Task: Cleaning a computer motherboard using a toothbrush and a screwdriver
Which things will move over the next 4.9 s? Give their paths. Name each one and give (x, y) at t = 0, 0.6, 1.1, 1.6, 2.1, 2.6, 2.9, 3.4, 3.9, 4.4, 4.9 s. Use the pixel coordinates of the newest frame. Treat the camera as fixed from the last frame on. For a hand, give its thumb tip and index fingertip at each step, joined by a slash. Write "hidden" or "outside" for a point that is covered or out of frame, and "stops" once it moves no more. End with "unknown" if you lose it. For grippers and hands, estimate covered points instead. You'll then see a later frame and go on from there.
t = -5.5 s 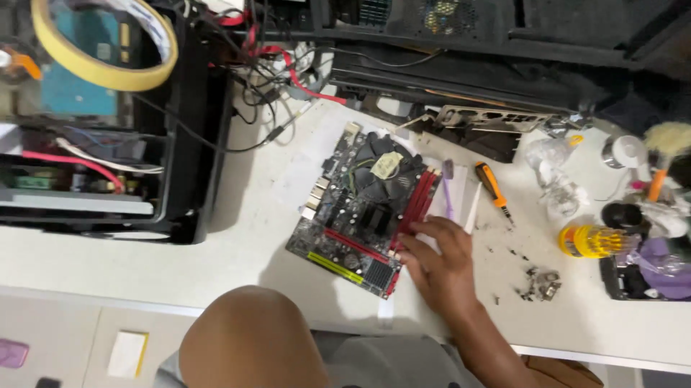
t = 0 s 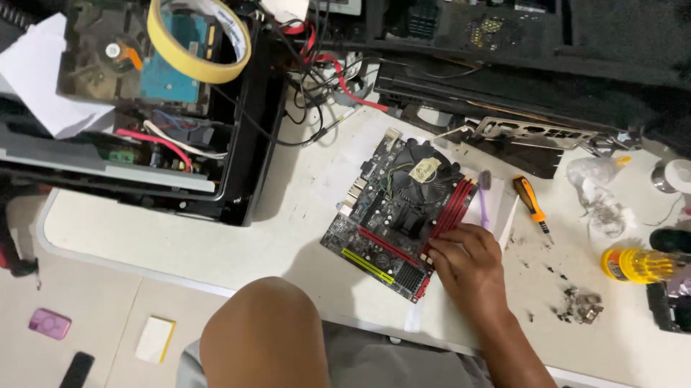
purple toothbrush: (484, 202) (484, 202) (484, 202) (484, 202) (502, 202) (465, 214) (461, 215) (440, 220) (431, 205) (468, 187) (429, 208)
right hand: (432, 248)/(433, 242) (428, 246)/(426, 241) (466, 233)/(465, 226) (481, 238)/(489, 219) (500, 237)/(506, 214) (479, 238)/(481, 220) (485, 245)/(483, 224) (475, 243)/(465, 228) (459, 247)/(458, 228) (492, 230)/(486, 212) (464, 247)/(454, 235)

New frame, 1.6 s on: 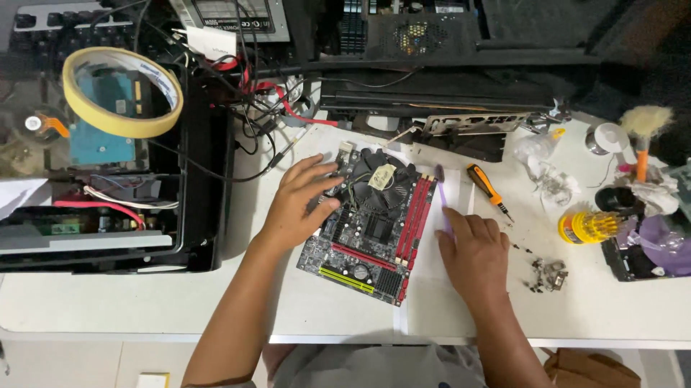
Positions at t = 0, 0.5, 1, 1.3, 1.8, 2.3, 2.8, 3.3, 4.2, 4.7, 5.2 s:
purple toothbrush: (444, 198) (456, 197) (424, 216) (420, 218) (403, 226) (391, 214) (421, 192) (389, 219) (418, 139) (404, 156) (430, 183)
left hand: (341, 199)/(343, 179) (339, 199)/(345, 180) (343, 203)/(347, 181) (347, 208)/(350, 189) (347, 211)/(349, 197) (349, 211)/(348, 197) (346, 209)/(348, 196) (348, 208)/(347, 193) (342, 204)/(343, 190) (345, 206)/(343, 180) (348, 208)/(346, 180)
right hand: (446, 233)/(449, 214) (461, 230)/(462, 207) (441, 235)/(439, 219) (449, 240)/(442, 221) (439, 240)/(426, 229) (424, 249)/(419, 231) (449, 228)/(440, 211) (428, 249)/(416, 239) (443, 120)/(445, 116) (427, 143)/(424, 143) (457, 185)/(467, 182)

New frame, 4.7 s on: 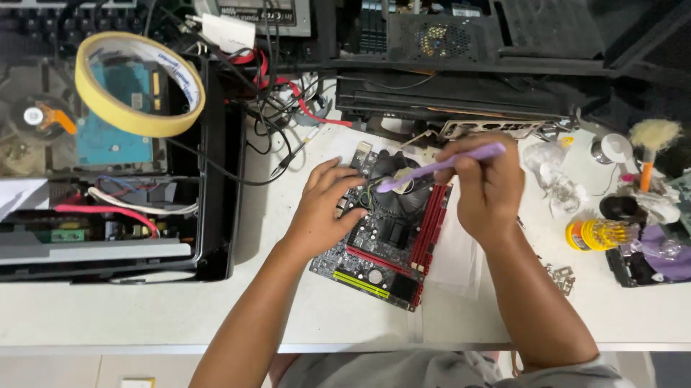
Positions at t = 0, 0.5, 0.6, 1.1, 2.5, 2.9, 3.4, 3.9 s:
purple toothbrush: (441, 166) (470, 195) (448, 197) (484, 218) (505, 219) (452, 251) (487, 237) (474, 236)
left hand: (364, 213)/(364, 186) (368, 214)/(367, 186) (367, 216)/(367, 186) (368, 215)/(367, 185) (370, 216)/(368, 187) (371, 216)/(368, 186) (370, 216)/(368, 185) (331, 180)/(331, 162)
right hand: (470, 154)/(463, 153) (502, 198)/(511, 195) (469, 194)/(483, 193) (512, 198)/(499, 211) (550, 248)/(530, 232) (476, 298)/(468, 283) (481, 278)/(488, 268) (442, 288)/(445, 245)

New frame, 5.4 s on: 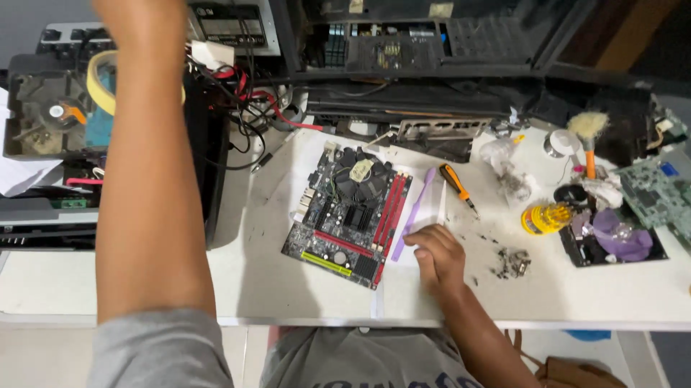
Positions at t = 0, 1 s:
left hand: (230, 29)/outside (328, 159)/(310, 121)
right hand: (421, 253)/(403, 241) (480, 108)/(500, 85)

